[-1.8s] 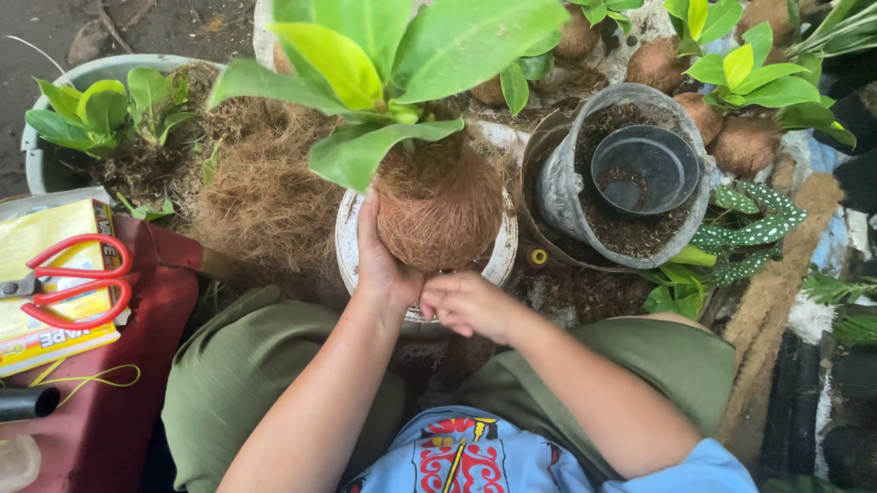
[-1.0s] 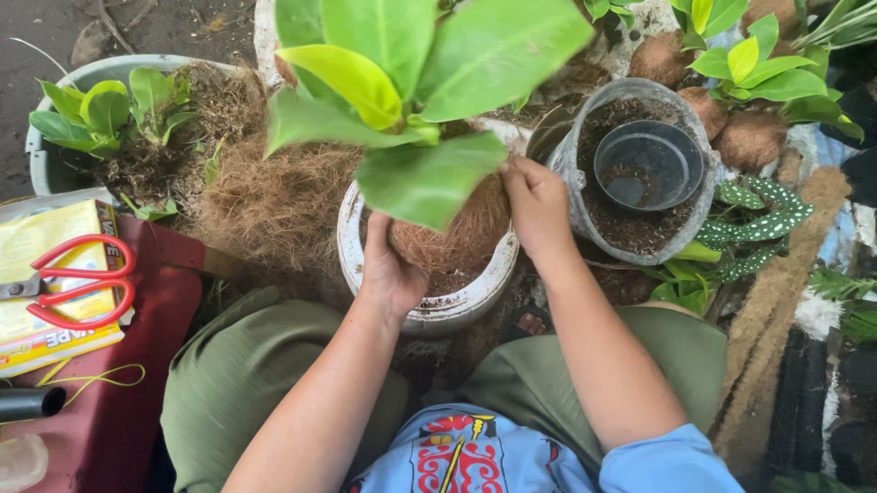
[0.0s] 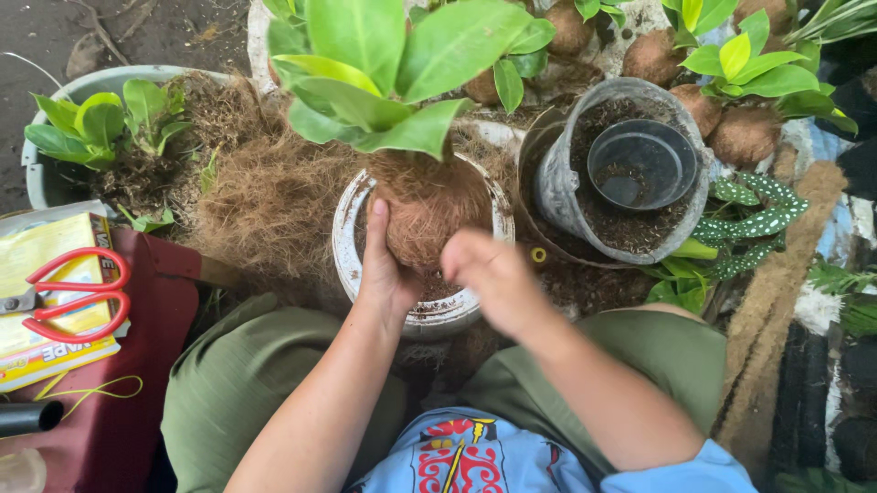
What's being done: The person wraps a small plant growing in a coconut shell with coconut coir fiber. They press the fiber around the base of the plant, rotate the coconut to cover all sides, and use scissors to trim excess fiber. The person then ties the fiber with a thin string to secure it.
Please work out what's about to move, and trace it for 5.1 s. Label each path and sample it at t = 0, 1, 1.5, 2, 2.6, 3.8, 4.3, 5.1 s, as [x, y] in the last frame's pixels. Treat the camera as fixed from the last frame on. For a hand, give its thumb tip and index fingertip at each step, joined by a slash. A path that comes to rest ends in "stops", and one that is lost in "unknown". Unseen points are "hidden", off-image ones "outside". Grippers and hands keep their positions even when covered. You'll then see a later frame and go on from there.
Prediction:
leafy plant in a coir-wrapped ball: [428, 194] [458, 224] [462, 231] [436, 205] [443, 217] [423, 192] [431, 235] [437, 202]
left hand: [377, 200]/[399, 185] [412, 217]/[426, 191] [410, 218]/[433, 202] [373, 197]/[409, 182] [400, 209]/[408, 186] [378, 199]/[387, 177] [393, 206]/[422, 192] [373, 200]/[415, 191]
right hand: [457, 261]/[455, 277] [500, 161]/[487, 160] [498, 189]/[494, 198] [437, 274]/[436, 275] [490, 190]/[483, 191] [443, 270]/[439, 283] [466, 220]/[456, 229] [428, 277]/[423, 286]

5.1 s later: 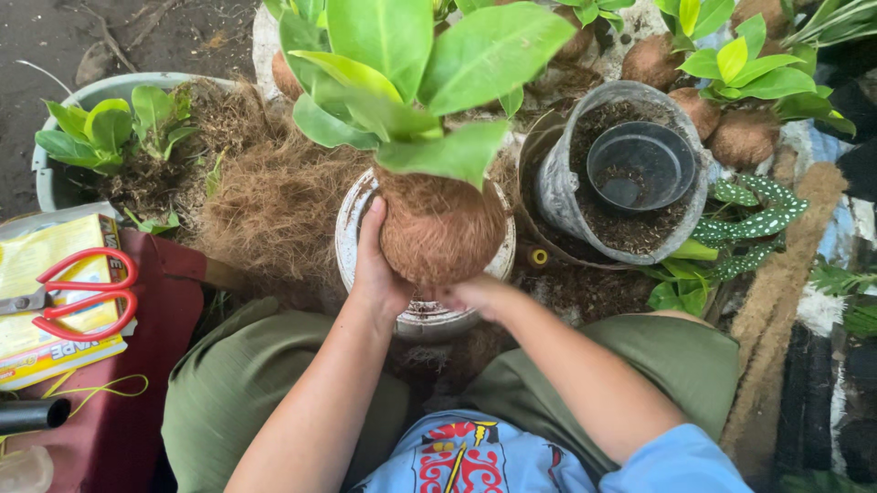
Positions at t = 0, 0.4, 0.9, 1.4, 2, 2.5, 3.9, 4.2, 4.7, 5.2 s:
leafy plant in a coir-wrapped ball: [438, 205] [440, 220] [455, 224] [429, 191] [453, 221] [471, 234] [464, 221] [455, 216] [440, 198] [453, 216]
left hand: [375, 203]/[416, 195] [386, 204]/[411, 190] [397, 214]/[433, 207] [373, 199]/[411, 189] [410, 215]/[404, 198] [432, 241]/[431, 221] [430, 239]/[419, 215] [425, 228]/[414, 204] [391, 213]/[403, 189] [420, 228]/[409, 206]
right hand: [429, 280]/[424, 289] [501, 171]/[485, 165] [507, 176]/[510, 161] [428, 305]/[432, 316] [504, 173]/[496, 169] [517, 184]/[509, 176] [512, 180]/[509, 195] [499, 199]/[504, 217] [447, 257]/[442, 264] [509, 187]/[494, 193]

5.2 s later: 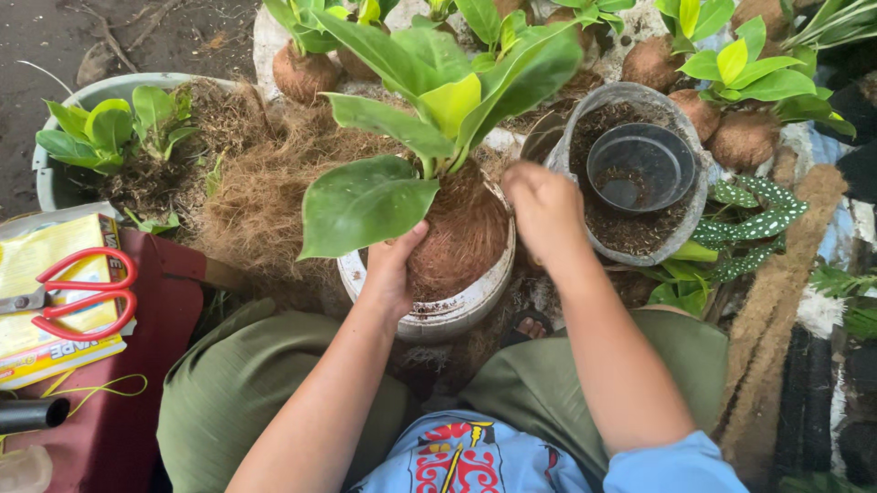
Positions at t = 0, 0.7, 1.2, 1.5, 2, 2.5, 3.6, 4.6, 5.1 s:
leafy plant in a coir-wrapped ball: [454, 216] [454, 209] [445, 205] [444, 200] [465, 225] [471, 222] [414, 205] [431, 210] [431, 189]
left hand: [421, 229]/[410, 207] [409, 220]/[418, 197] [419, 218]/[401, 200] [400, 211]/[401, 199] [423, 224]/[408, 201] [450, 248]/[420, 207] [423, 230]/[372, 213] [414, 221]/[417, 213] [412, 214]/[421, 206]
right hand: [510, 188]/[495, 194] [455, 240]/[443, 230] [465, 279]/[450, 280] [428, 275]/[426, 294] [504, 186]/[487, 185] [509, 185]/[498, 191] [440, 210]/[447, 216] [404, 315]/[407, 318] [432, 282]/[433, 265]

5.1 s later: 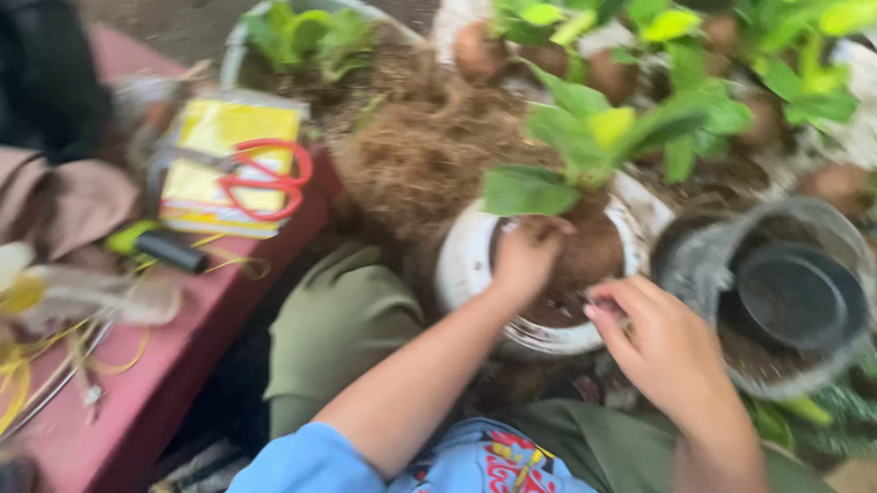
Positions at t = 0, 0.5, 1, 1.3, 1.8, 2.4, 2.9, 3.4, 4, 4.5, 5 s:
leafy plant in a coir-wrapped ball: [586, 222] [575, 220] [583, 221] [587, 216] [563, 220] [574, 227] [573, 224] [551, 220] [540, 211] [548, 213] [566, 221]
red-handled scissors: [236, 168] [211, 163] [241, 168] [273, 174] [740, 285] [642, 264] [710, 250] stops
left hand: [556, 237]/[567, 233] [569, 234]/[568, 227] [558, 225]/[559, 216] [571, 230]/[572, 221] [538, 223]/[544, 222] [546, 230]/[551, 230] [546, 222]/[551, 223] [520, 204]/[525, 204] [499, 201]/[503, 204] [512, 206]/[517, 206] [534, 222]/[539, 221]
right hand: [581, 317]/[584, 300] [284, 203]/[264, 176] [297, 195]/[298, 168] [332, 231]/[334, 200] [695, 280]/[725, 275] [608, 286]/[641, 270] [529, 330]/[530, 318] [542, 307]/[534, 316] [559, 273]/[567, 271] [588, 241]/[590, 236] [594, 200]/[594, 216]

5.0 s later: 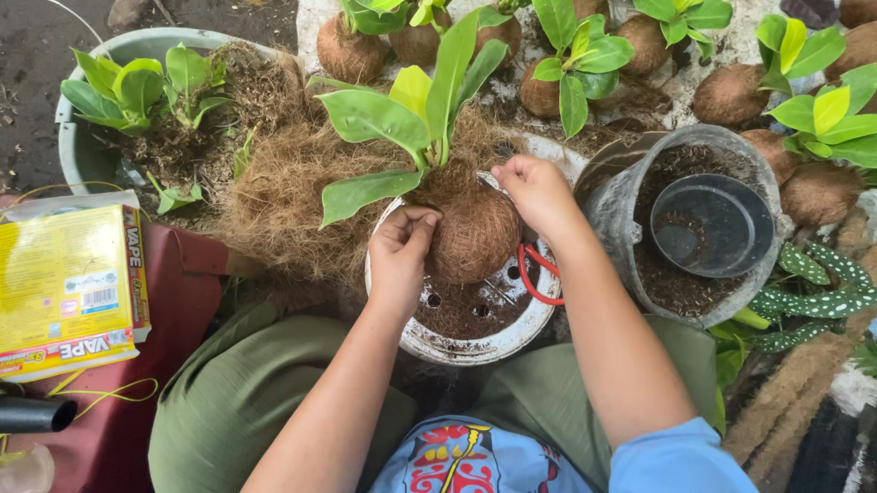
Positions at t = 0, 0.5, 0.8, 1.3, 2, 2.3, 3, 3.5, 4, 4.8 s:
red-handled scissors: [534, 263] [534, 263] [534, 263] [534, 263] [534, 263] [534, 263] [534, 263] [537, 258] [579, 264] [566, 345]
left hand: [433, 218]/[439, 216] [435, 221]/[439, 219] [436, 224]/[435, 218] [443, 242]/[440, 243] [441, 220]/[446, 226] [441, 225]/[444, 228] [440, 228]/[441, 228] [429, 222]/[433, 221] [433, 224]/[436, 225] [428, 222]/[427, 226]
right hand: [495, 173]/[502, 189] [468, 217]/[471, 218] [473, 218]/[479, 215] [477, 212]/[483, 211] [470, 223]/[463, 219] [461, 236]/[459, 236] [476, 346]/[475, 341] [550, 273]/[559, 247] [584, 273]/[599, 259] [555, 353]/[564, 311]

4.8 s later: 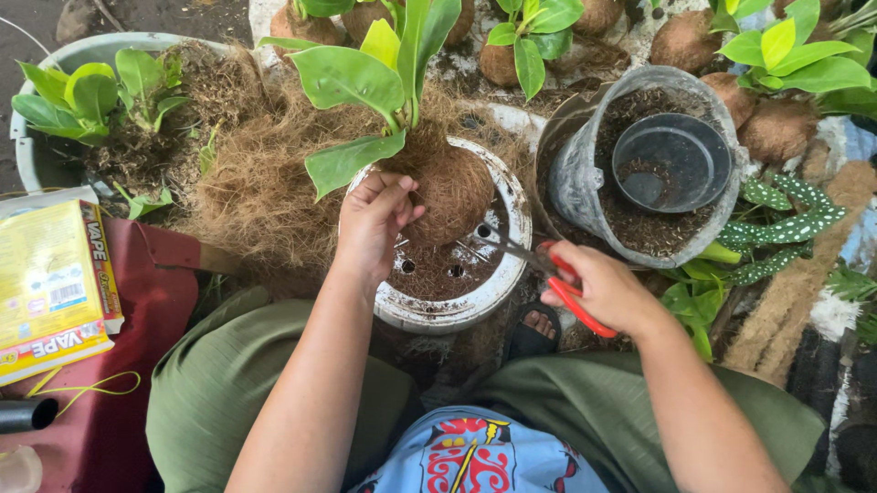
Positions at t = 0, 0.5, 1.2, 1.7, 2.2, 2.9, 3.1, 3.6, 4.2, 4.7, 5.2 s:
red-handled scissors: [544, 264] [529, 285] [535, 293] [599, 251] [683, 218] [694, 239] [587, 256] [536, 254] [569, 286] [581, 267] [549, 253]
left hand: [407, 183]/[407, 187] [410, 182]/[410, 187] [407, 179]/[408, 183] [408, 176]/[410, 181] [410, 173]/[412, 180] [408, 172]/[408, 178] [412, 173]/[413, 178] [427, 181]/[429, 182] [416, 173]/[420, 177] [413, 172]/[417, 175] [425, 181]/[425, 179]
right hand: [545, 301]/[550, 260] [529, 307]/[532, 303] [537, 328]/[542, 307] [584, 283]/[616, 238] [661, 213]/[666, 211] [672, 230]/[688, 217] [575, 282]/[600, 251] [538, 286]/[550, 247] [572, 308]/[586, 282] [578, 301]/[591, 261] [547, 288]/[564, 240]

